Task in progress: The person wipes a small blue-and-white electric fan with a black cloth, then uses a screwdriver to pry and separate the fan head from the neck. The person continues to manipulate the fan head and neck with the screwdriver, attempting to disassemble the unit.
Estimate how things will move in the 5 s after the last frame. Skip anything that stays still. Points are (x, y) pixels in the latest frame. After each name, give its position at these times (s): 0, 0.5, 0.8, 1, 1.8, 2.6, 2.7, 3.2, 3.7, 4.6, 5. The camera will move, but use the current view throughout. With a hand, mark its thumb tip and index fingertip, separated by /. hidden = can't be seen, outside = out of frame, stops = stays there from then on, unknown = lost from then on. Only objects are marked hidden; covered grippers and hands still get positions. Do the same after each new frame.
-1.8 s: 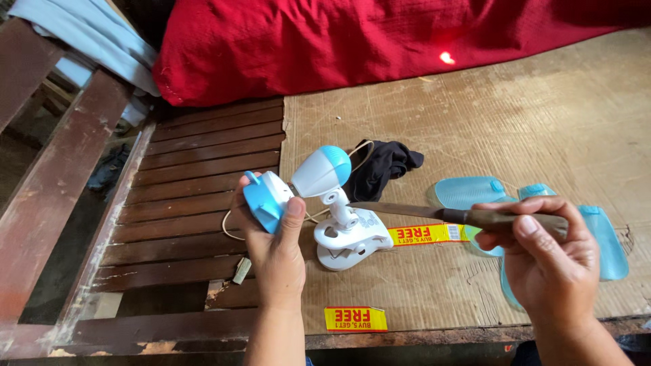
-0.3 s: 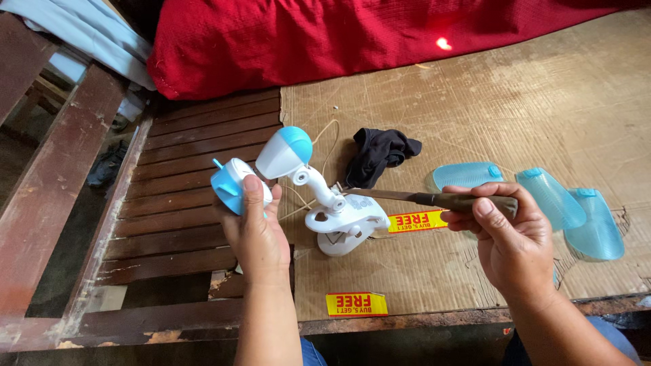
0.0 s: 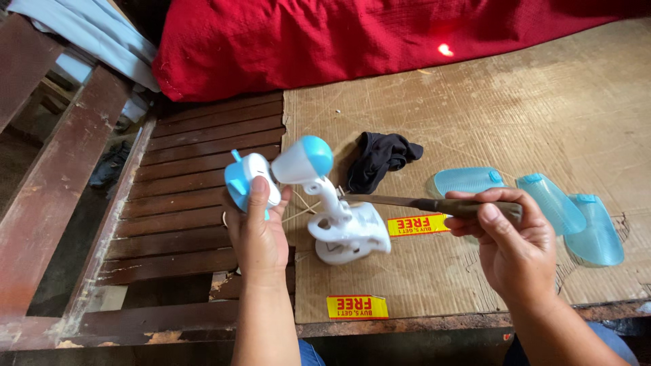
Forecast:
blue-and-white clip fan: (305, 171) (319, 194) (319, 207) (317, 211) (317, 197) (312, 190) (313, 189) (305, 175) (305, 175) (294, 173) (296, 173)
brown-handled knife: (431, 204) (443, 212) (459, 212) (470, 201) (456, 209) (434, 219) (430, 222) (415, 225) (411, 226) (395, 225) (394, 230)
left hand: (257, 185)/(245, 169) (266, 190)/(285, 187) (299, 211)/(320, 192) (356, 224)/(315, 204) (336, 229)/(343, 193) (325, 217)/(323, 198) (328, 217)/(327, 203) (315, 203)/(314, 188) (316, 202)/(315, 190) (307, 200)/(307, 189) (308, 200)/(307, 189)
right hand: (490, 209)/(485, 197) (513, 212)/(505, 200) (539, 206)/(528, 206) (550, 206)/(540, 205) (533, 211)/(524, 209) (508, 232)/(501, 219) (502, 243)/(496, 227) (471, 261)/(477, 235) (467, 262)/(470, 238) (434, 257)/(433, 232) (426, 262)/(426, 251)

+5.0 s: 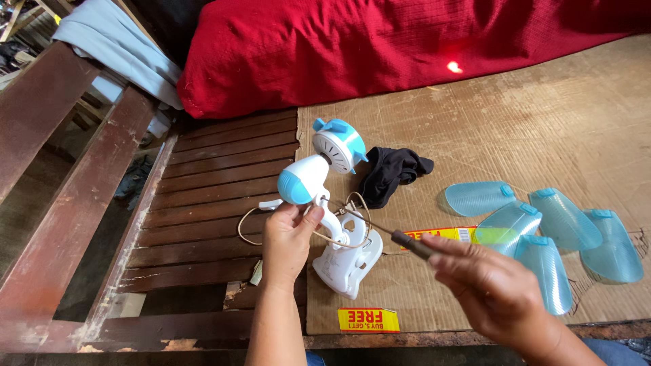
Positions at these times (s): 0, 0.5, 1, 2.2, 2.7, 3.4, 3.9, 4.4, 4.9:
blue-and-white clip fan: (309, 184) (311, 185) (310, 184) (311, 186) (314, 185) (342, 192) (345, 204) (342, 203) (319, 208)
brown-handled knife: (405, 240) (410, 234) (412, 227) (408, 235) (404, 230) (421, 238) (420, 254) (414, 259) (419, 260)
left hand: (321, 210)/(320, 200) (322, 211)/(322, 200) (325, 211)/(322, 199) (326, 213)/(323, 198) (328, 211)/(323, 201) (332, 209)/(331, 195) (339, 168)/(350, 189) (335, 172)/(347, 189) (296, 221)/(320, 176)
right hand: (437, 272)/(437, 261) (444, 267)/(441, 251) (438, 251)/(442, 229) (421, 258)/(428, 251) (446, 260)/(421, 222) (438, 257)/(441, 240) (436, 274)/(441, 254) (436, 282)/(437, 263) (438, 281)/(438, 263)

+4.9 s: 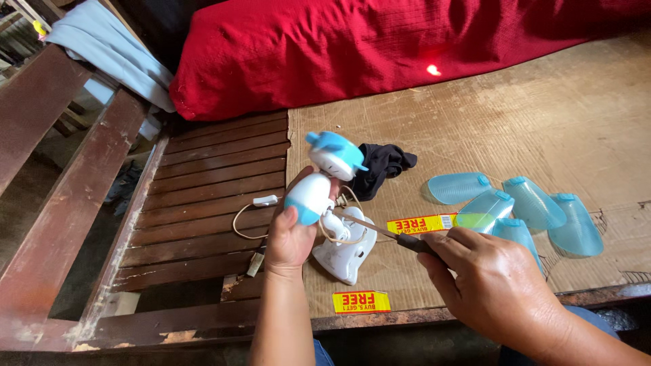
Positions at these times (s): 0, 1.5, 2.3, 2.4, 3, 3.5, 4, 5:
right hand: (424, 259)/(425, 243) (430, 256)/(431, 237) (427, 254)/(435, 240) (432, 255)/(433, 238) (423, 252)/(432, 229) (429, 249)/(433, 237) (430, 251)/(427, 230) (424, 247)/(433, 233)

